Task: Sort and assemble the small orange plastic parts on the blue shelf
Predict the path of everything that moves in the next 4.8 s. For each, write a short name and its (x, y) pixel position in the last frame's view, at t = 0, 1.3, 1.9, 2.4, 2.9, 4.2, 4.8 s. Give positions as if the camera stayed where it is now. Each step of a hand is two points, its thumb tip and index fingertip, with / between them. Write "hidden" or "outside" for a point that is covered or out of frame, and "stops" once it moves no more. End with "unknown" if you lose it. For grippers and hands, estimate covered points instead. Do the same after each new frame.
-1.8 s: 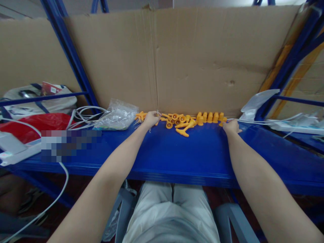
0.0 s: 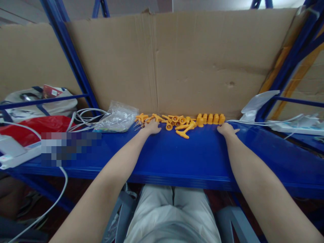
orange T-handle corkscrew: (183, 134) (194, 132) (172, 122) (171, 124) (172, 123) (160, 120) (161, 121)
orange corkscrew sheath: (192, 126) (197, 118) (180, 116) (181, 121) (179, 122) (214, 121) (207, 123)
left hand: (160, 128)/(160, 124) (160, 121)/(161, 122) (174, 122)/(173, 123) (172, 123)/(171, 126) (174, 123)/(172, 127) (158, 118)/(160, 118) (158, 123)/(159, 121)
right hand: (218, 126)/(218, 126) (193, 110)/(198, 113) (178, 111)/(180, 110) (176, 123)/(175, 121) (178, 124)/(176, 121) (212, 118)/(213, 120) (206, 126)/(206, 127)

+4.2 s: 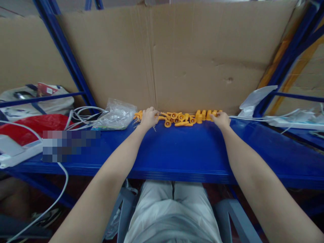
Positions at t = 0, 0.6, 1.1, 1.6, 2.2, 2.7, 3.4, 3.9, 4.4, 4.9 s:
orange corkscrew sheath: (213, 117) (205, 119) stops
orange T-handle corkscrew: hidden hidden hidden hidden (164, 117) (166, 111) (166, 112) (166, 104) (169, 118) (168, 120)
orange corkscrew sheath: hidden hidden hidden hidden hidden (157, 107) (172, 109) (179, 113) (176, 116) (177, 117)
left hand: (156, 115)/(159, 115) (157, 120)/(158, 118) (158, 125)/(157, 119) (160, 122)/(160, 117) (161, 118)/(164, 116) (156, 106)/(154, 107) (167, 107)/(167, 108) (174, 115)/(178, 111) (169, 119)/(171, 119) (169, 121)/(172, 121)
right hand: (210, 115)/(212, 116) (204, 123)/(205, 124) (204, 122)/(205, 124) (204, 123)/(205, 123) (204, 122)/(205, 124) (205, 122)/(205, 123) (172, 103)/(172, 116) (178, 108)/(179, 110) (173, 114)/(177, 117) (173, 122)/(171, 118)

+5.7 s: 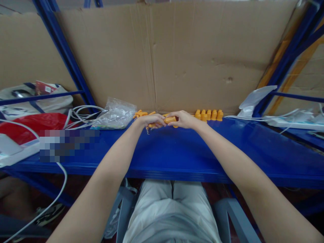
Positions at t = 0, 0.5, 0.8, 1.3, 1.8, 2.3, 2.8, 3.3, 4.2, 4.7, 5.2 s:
orange T-handle corkscrew: (156, 124) (156, 124) (162, 124) (170, 119) (160, 115) (157, 111) (153, 111) (155, 114) hidden hidden hidden
orange corkscrew sheath: (171, 119) (169, 121) (174, 121) (177, 117) (198, 108) (214, 121) (211, 118) stops
orange corkscrew sheath: hidden hidden hidden hidden hidden hidden hidden hidden (176, 117) (177, 115) (177, 110)
left hand: (167, 128)/(165, 124) (164, 121)/(162, 124) (168, 123)/(166, 124) (172, 120)/(173, 119) (163, 114)/(162, 116) (156, 113)/(160, 113) (156, 117)/(157, 114) (160, 126)/(157, 119) (167, 124)/(170, 122) (166, 121)/(169, 113) (169, 115)/(175, 111)
right hand: (167, 124)/(164, 119) (168, 124)/(163, 118) (172, 124)/(171, 122) (176, 119)/(173, 119) (195, 108)/(196, 107) (212, 119)/(214, 119) (210, 122)/(210, 122) unknown

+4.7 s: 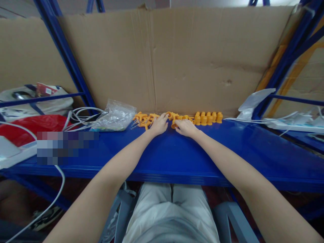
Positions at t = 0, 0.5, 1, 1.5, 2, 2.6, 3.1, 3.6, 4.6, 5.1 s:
orange T-handle corkscrew: (171, 115) (171, 112) (173, 115) (172, 115) (169, 116) (170, 120) (170, 121) (165, 117) (158, 115) (155, 113)
orange corkscrew sheath: (177, 117) (176, 112) (177, 115) (177, 113) (176, 115) (177, 119) (177, 120) (189, 113) (217, 121) (215, 119)
left hand: (166, 123)/(169, 115) (169, 117)/(175, 113) (173, 117)/(178, 108) (171, 116)/(180, 104) (168, 117)/(171, 118) (171, 121)/(171, 123) (170, 122)/(172, 123) (165, 117)/(167, 116) (157, 116)/(157, 114) (159, 123)/(159, 117)
right hand: (176, 126)/(175, 125) (174, 113)/(172, 113) (175, 101)/(172, 113) (171, 108)/(175, 113) (176, 114)/(178, 113) (175, 121)/(175, 120) (176, 122)/(174, 120) (188, 114)/(188, 112) (218, 120)/(218, 118) (212, 123)/(213, 122)

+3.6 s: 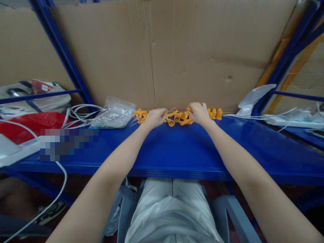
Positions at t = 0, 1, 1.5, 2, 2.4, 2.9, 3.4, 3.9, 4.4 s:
orange T-handle corkscrew: (165, 114) (157, 112) (155, 110) (156, 109) (156, 110) (160, 113) (160, 113) hidden hidden
orange corkscrew sheath: (189, 109) (217, 117) stops
left hand: (165, 114)/(167, 113) (157, 113)/(157, 111) (159, 120)/(158, 114) (160, 123)/(159, 116) (160, 124)/(159, 116) (161, 124)/(160, 116) (160, 123)/(160, 118) (157, 119)/(158, 121) (159, 117)/(160, 117)
right hand: (188, 111)/(187, 109) (218, 117)/(218, 114) (212, 120)/(212, 119) (207, 119)/(208, 117) (207, 120)/(209, 117) (207, 121)/(208, 116) (186, 117)/(185, 116) (172, 127)/(170, 123) (175, 121)/(173, 116)

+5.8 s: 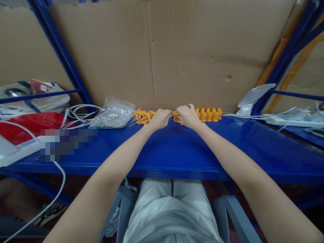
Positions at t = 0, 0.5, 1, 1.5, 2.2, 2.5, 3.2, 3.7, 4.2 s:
orange T-handle corkscrew: (170, 115) (170, 117) (170, 117) (168, 117) (168, 117) (168, 116) (166, 121) (166, 122) (162, 120)
orange corkscrew sheath: (176, 113) (175, 115) (175, 116) (175, 114) (175, 114) (174, 114) (175, 114) (177, 113) (193, 104)
left hand: (170, 116)/(172, 116) (170, 117)/(171, 119) (170, 119)/(170, 121) (171, 117)/(173, 117) (171, 117)/(173, 118) (176, 116)/(172, 118) (175, 118)/(172, 120) (176, 115)/(172, 119) (171, 114)/(170, 116)
right hand: (178, 115)/(175, 114) (175, 117)/(173, 112) (176, 118)/(173, 116) (177, 116)/(173, 113) (177, 115)/(173, 114) (178, 112)/(173, 112) (178, 114)/(173, 114) (181, 112)/(175, 111) (196, 106)/(191, 101)

